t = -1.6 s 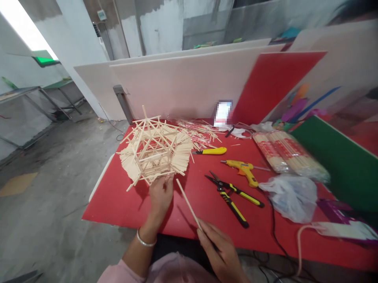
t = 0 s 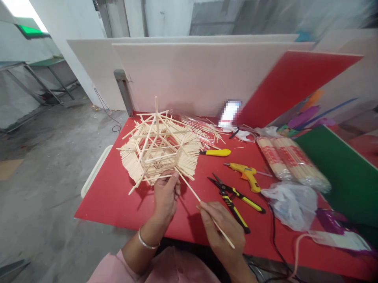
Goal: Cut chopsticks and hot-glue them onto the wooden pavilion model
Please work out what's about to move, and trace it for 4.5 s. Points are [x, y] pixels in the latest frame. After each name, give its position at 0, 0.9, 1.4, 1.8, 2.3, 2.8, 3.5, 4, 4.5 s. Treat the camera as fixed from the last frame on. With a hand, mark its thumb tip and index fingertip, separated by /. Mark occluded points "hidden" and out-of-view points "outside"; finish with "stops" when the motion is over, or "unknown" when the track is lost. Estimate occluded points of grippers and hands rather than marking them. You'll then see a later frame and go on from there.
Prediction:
long wooden chopstick: [204, 208] [207, 205] [208, 204] [208, 204] [206, 204] [194, 220] [181, 181] [175, 197] [182, 188]
black and yellow snips: [233, 199] [233, 199] [233, 199] [233, 199] [233, 199] [233, 199] [227, 194] [224, 199] [216, 217]
left hand: [179, 172]/[176, 174] [180, 171]/[176, 176] [179, 171]/[177, 175] [179, 170]/[177, 176] [179, 171]/[176, 176] [180, 191]/[179, 194] [185, 181]/[184, 178] [188, 181]/[185, 178] [189, 185]/[186, 184]
right hand: [205, 212]/[199, 206] [189, 186]/[189, 186] [188, 182]/[187, 182] [188, 182]/[187, 183] [187, 183]/[186, 183] [194, 210]/[188, 204] [228, 210]/[240, 195] [233, 220]/[237, 197] [219, 241]/[202, 218]

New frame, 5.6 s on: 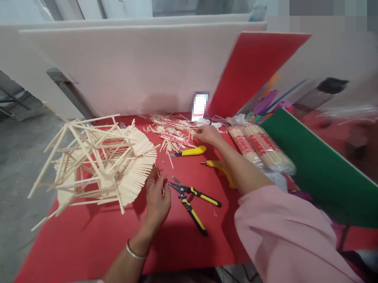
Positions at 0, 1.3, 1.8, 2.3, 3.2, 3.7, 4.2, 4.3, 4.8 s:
long wooden chopstick: [158, 175] hidden [167, 203] stops
black and yellow snips: [190, 201] [190, 201] [190, 201] [190, 201] [190, 201] [190, 201] [200, 214] [213, 220] [196, 181]
yellow utility knife: [192, 152] [210, 136] [220, 138] stops
bunch of short chopstick pieces: [171, 141] [171, 141] [169, 139] [167, 146] [178, 142] [179, 167] [179, 173] [179, 174] [167, 203]
left hand: [169, 184]/[167, 174] [173, 181]/[176, 174] [170, 149]/[171, 146] [164, 148]/[167, 143] [175, 140]/[178, 138] [173, 163]/[177, 165] unknown
right hand: [196, 135]/[196, 134] [209, 139]/[209, 135] [184, 138]/[186, 136] [171, 150]/[172, 146] [175, 143]/[175, 138] [185, 163]/[179, 161] [215, 244]/[206, 208] [226, 249]/[220, 212] [202, 202]/[204, 183]

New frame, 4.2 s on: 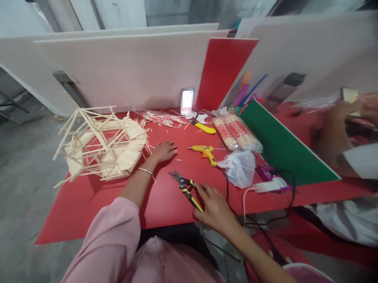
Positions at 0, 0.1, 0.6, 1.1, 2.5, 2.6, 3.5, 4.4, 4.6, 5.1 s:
black and yellow snips: [186, 188] [197, 191] [184, 163] stops
bunch of short chopstick pieces: [168, 155] [168, 156] [156, 175] [157, 173] stops
right hand: [197, 208]/[191, 182] [205, 210]/[201, 184] [187, 178]/[190, 163] [165, 183]/[162, 182] [162, 181]/[160, 178] [163, 180]/[161, 179] [164, 177]/[161, 177] [169, 174]/[166, 179] [169, 173]/[168, 173] [166, 177]/[164, 171]

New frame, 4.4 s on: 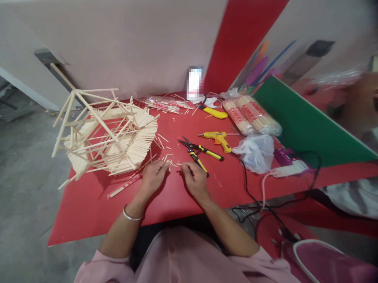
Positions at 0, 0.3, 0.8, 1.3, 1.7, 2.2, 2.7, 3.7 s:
black and yellow snips: [197, 153] [197, 153] [197, 153] [195, 153] [195, 153] [195, 154] [221, 152] [297, 91]
left hand: [168, 163]/[167, 174] [167, 166]/[168, 172] [156, 176]/[164, 174] [105, 235]/[105, 234] [171, 175]/[169, 178] [170, 172]/[169, 176] [168, 170]/[168, 174] [168, 169]/[168, 172]
right hand: [183, 165]/[180, 170] [184, 164]/[181, 163] [180, 168]/[177, 162] [196, 167]/[207, 150] [197, 166]/[205, 152] [199, 167]/[209, 154] [239, 157]/[202, 158] [284, 105]/[267, 114]

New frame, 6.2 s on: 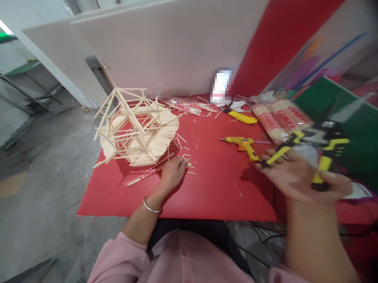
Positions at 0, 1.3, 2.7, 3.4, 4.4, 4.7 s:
left hand: [186, 160]/[182, 170] [185, 158]/[182, 168] [189, 158]/[186, 167] [190, 159]/[187, 169] [192, 164]/[189, 170] [180, 167]/[179, 170]

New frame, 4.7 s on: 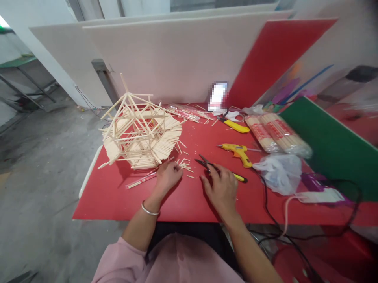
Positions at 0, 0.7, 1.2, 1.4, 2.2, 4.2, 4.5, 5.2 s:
short chopstick piece: [182, 144] [182, 144] [181, 147] [180, 147] [197, 164] hidden [201, 168] [201, 168]
left hand: [180, 170]/[180, 173] [180, 169]/[181, 174] [181, 173]/[184, 174] [181, 173]/[184, 175] [174, 165]/[178, 166] unknown
right hand: [204, 175]/[207, 166] [203, 167]/[204, 161] [182, 150]/[182, 148] [183, 150]/[183, 148] [200, 170]/[197, 171] [193, 167]/[188, 166] [196, 179]/[191, 177] [185, 178]/[184, 176]

